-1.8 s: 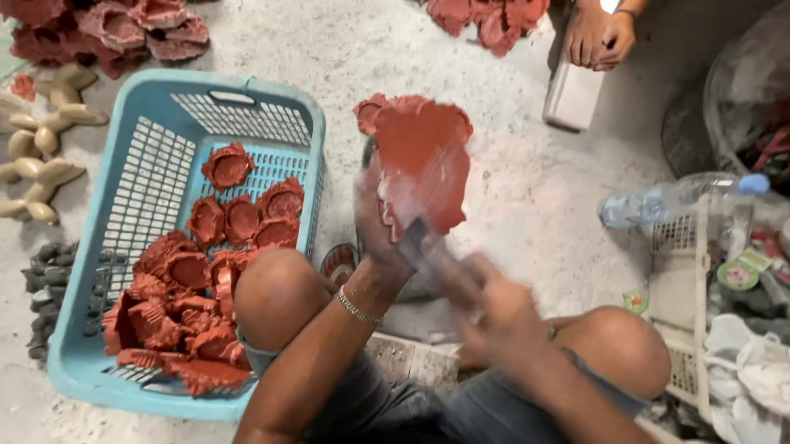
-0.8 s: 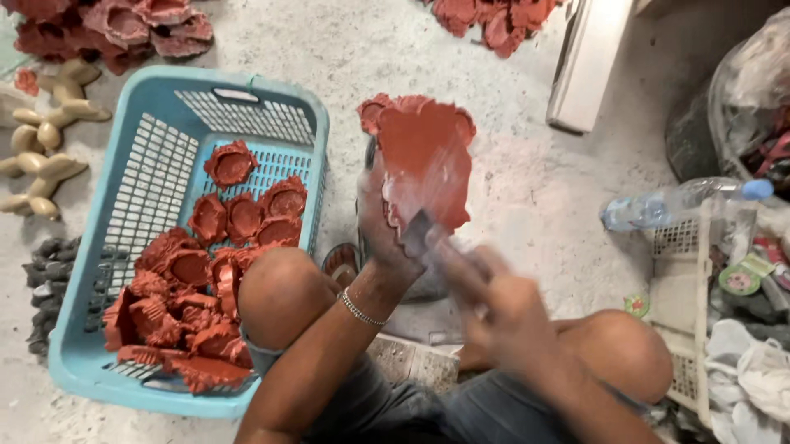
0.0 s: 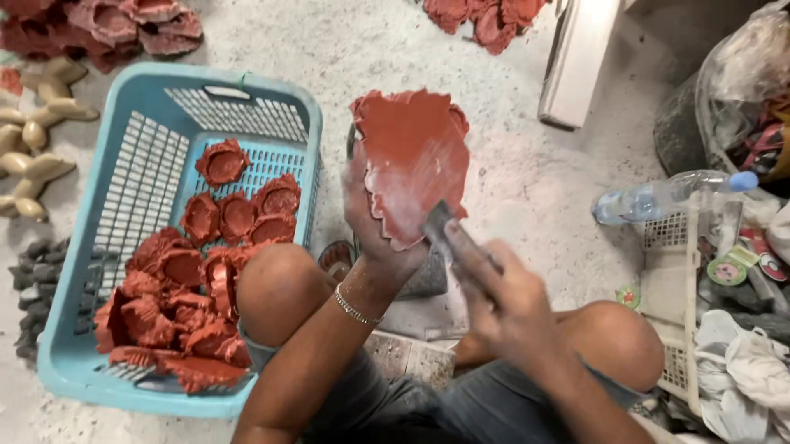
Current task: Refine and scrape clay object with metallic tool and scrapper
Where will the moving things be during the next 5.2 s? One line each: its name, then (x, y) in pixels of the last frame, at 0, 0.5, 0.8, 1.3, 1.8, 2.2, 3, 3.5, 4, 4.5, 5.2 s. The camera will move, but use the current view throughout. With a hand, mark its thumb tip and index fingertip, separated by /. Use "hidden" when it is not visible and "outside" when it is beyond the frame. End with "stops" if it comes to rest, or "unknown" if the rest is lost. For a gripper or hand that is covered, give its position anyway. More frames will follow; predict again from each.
large red clay piece with a flat base: (412, 164) (407, 163) (425, 172) (419, 166) (398, 157) (392, 164) (394, 166) (424, 167) stops
flat metal scraper: (462, 249) (470, 223) (478, 201) (481, 228) (428, 270) (443, 260) (464, 218) (445, 241) (446, 261) (448, 263) (449, 271)
left hand: (340, 147)/(393, 114) (344, 144)/(390, 110) (355, 147)/(398, 113) (360, 161)/(415, 127) (339, 160)/(378, 122) (326, 173)/(356, 124) (356, 187)/(347, 109) (382, 160)/(394, 107) (404, 171)/(411, 114) (391, 157)/(403, 115) (386, 162)/(409, 122)
right hand: (462, 258)/(448, 221) (461, 249)/(451, 206) (474, 229)/(469, 191) (488, 236)/(476, 206) (440, 282)/(424, 278) (462, 265)/(459, 282) (452, 256)/(476, 290) (439, 276)/(438, 232) (441, 273)/(445, 230) (448, 272)/(438, 234) (444, 277)/(438, 235)

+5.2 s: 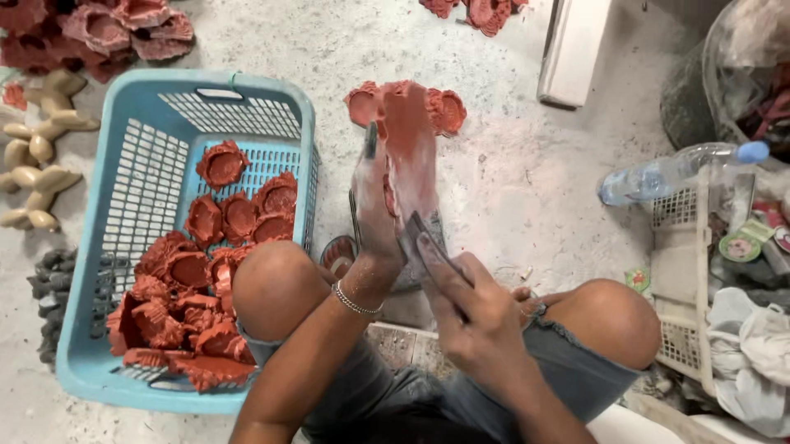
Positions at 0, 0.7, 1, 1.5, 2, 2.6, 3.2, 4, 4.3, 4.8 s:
large red clay piece with a flat base: (410, 158) (406, 152) (402, 152) (400, 159) (389, 167) (435, 177) (432, 174) (432, 182) (437, 173) (447, 187)
flat metal scraper: (437, 261) (436, 262) (439, 242) (464, 207) (433, 257) (498, 195) (461, 259) (469, 256) (481, 240) (573, 145)
left hand: (370, 156)/(393, 114) (380, 152)/(413, 132) (339, 152)/(374, 108) (359, 160)/(393, 133) (349, 152)/(397, 115) (384, 140)/(442, 127) (386, 137)/(447, 125) (394, 137)/(438, 137) (404, 130)/(449, 129) (413, 101)/(454, 126)
right hand: (434, 267)/(424, 226) (443, 270)/(427, 242) (430, 260)/(420, 220) (457, 254)/(454, 268) (455, 261)/(456, 277) (479, 248)/(469, 230) (458, 281)/(446, 232) (492, 247)/(483, 227) (469, 268)/(455, 242) (557, 160)/(559, 101)

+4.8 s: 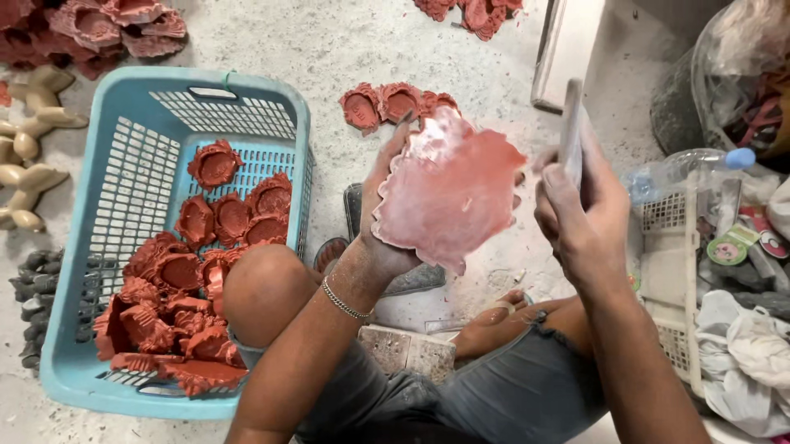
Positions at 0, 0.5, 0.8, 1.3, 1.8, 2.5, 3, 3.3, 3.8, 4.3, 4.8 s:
large red clay piece with a flat base: (447, 190) (476, 152) (437, 160) (433, 166) (406, 169) (413, 153) (378, 145) (377, 149) (392, 153) (400, 158) (405, 152)
flat metal scraper: (571, 148) (536, 179) (537, 178) (532, 194) (521, 210) (504, 203) (415, 236) (424, 228) (454, 182) (469, 168) (427, 241)
left hand: (412, 102)/(455, 129) (340, 137)/(450, 121) (407, 149)/(421, 128) (381, 161)/(401, 136) (354, 144)/(386, 126) (369, 176)/(387, 146) (343, 164)/(351, 121) (322, 146)/(354, 124) (357, 154)/(379, 128) (352, 147)/(370, 111) (380, 134)/(403, 138)
right hand: (555, 163)/(557, 104) (527, 161)/(516, 153) (569, 153)/(504, 162) (551, 185)/(490, 183) (520, 187)/(498, 197) (530, 186)/(508, 171) (426, 265)/(412, 223) (428, 247)/(412, 232) (451, 230)/(446, 238) (462, 205)/(456, 194) (471, 247)/(471, 248)

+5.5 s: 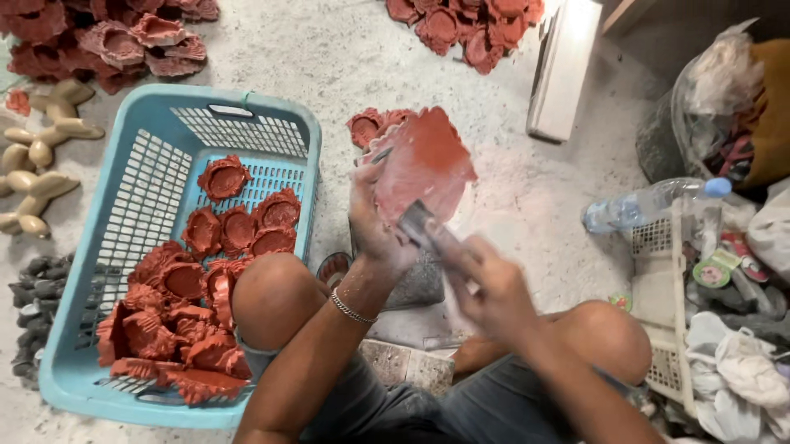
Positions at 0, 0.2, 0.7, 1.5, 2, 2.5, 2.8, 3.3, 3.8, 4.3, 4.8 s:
large red clay piece with a flat base: (420, 173) (414, 168) (399, 165) (416, 175) (431, 182) (444, 195) (449, 197) (452, 198) (445, 187) (427, 183) (422, 177)
flat metal scraper: (439, 247) (431, 246) (426, 253) (460, 196) (475, 198) (476, 198) (482, 187) (484, 193) (482, 182) (497, 192) (505, 220)
left hand: (402, 144)/(406, 115) (394, 144)/(391, 109) (383, 154)/(376, 115) (392, 168)/(371, 126) (409, 185)/(391, 136) (437, 204)/(419, 148) (441, 203)/(426, 142) (431, 202)/(430, 140) (429, 187)/(416, 132) (396, 182)/(412, 150) (401, 208)/(410, 179)
right hand: (455, 250)/(442, 217) (464, 244)/(465, 256) (430, 256)/(418, 226) (451, 244)/(453, 252) (458, 247)/(464, 263) (463, 247)/(465, 258) (474, 223)/(475, 199) (478, 230)/(479, 247) (471, 220)/(465, 206) (493, 206)/(487, 188) (503, 222)/(501, 196)

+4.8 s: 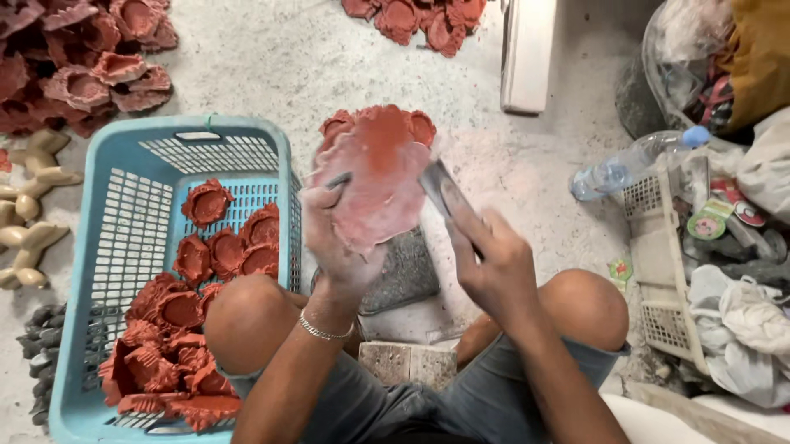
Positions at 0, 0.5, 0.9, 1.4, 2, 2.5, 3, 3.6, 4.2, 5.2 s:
large red clay piece with a flat base: (373, 179) (391, 197) (401, 178) (370, 172) (339, 172) (347, 178) (346, 179) (357, 181) (326, 174) (329, 170)
flat metal scraper: (453, 211) (499, 156) (455, 171) (432, 199) (410, 194) (397, 198) (388, 242) (404, 178) (397, 238) (383, 246)
left hand: (357, 213)/(361, 183) (351, 186)/(361, 168) (282, 168)/(386, 155) (338, 154)/(356, 137) (329, 175)/(347, 146) (317, 158)/(341, 143) (306, 187)/(339, 169) (336, 187)/(374, 189) (273, 164)/(283, 151) (275, 168)/(309, 123)
right hand: (451, 213)/(445, 188) (489, 174)/(481, 139) (442, 166)/(435, 184) (429, 191)/(408, 207) (409, 236)/(408, 249) (395, 211)/(383, 190) (403, 233)/(416, 252) (401, 219)/(406, 229) (398, 237)/(389, 233) (388, 255)/(374, 222)

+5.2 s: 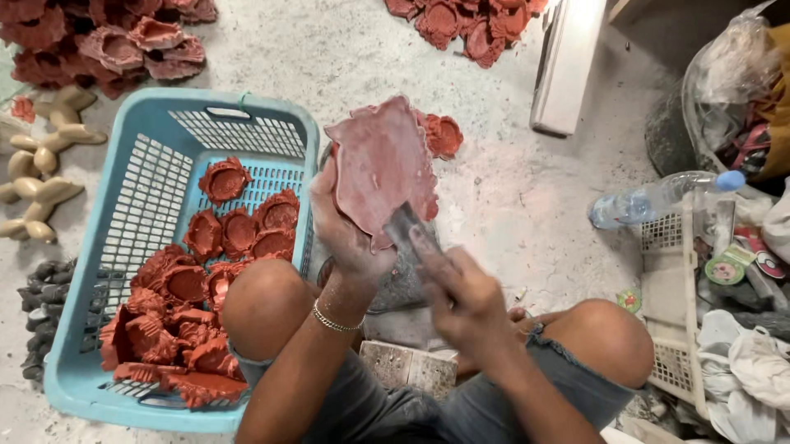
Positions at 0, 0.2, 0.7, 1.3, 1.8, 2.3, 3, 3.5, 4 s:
large red clay piece with a flat base: (383, 170) (382, 169) (366, 163) (392, 196) (412, 202) (416, 204) (431, 216) (447, 220) (398, 197)
flat metal scraper: (422, 253) (432, 255) (441, 242) (455, 228) (470, 225) (473, 225) (488, 217) (496, 241) (465, 242)
left hand: (333, 160)/(369, 121) (328, 159)/(360, 130) (307, 155)/(343, 113) (336, 168)/(363, 143) (356, 174)/(393, 150) (374, 171)/(396, 141) (394, 157)/(428, 130) (409, 178)/(446, 166) (349, 193)/(381, 162)
right hand: (425, 263)/(417, 227) (431, 267)/(429, 224) (434, 271)/(431, 231) (447, 250)/(434, 226) (457, 247)/(448, 241) (464, 258)/(467, 264) (480, 250)/(477, 260) (483, 254)/(484, 256) (448, 273)/(437, 276)

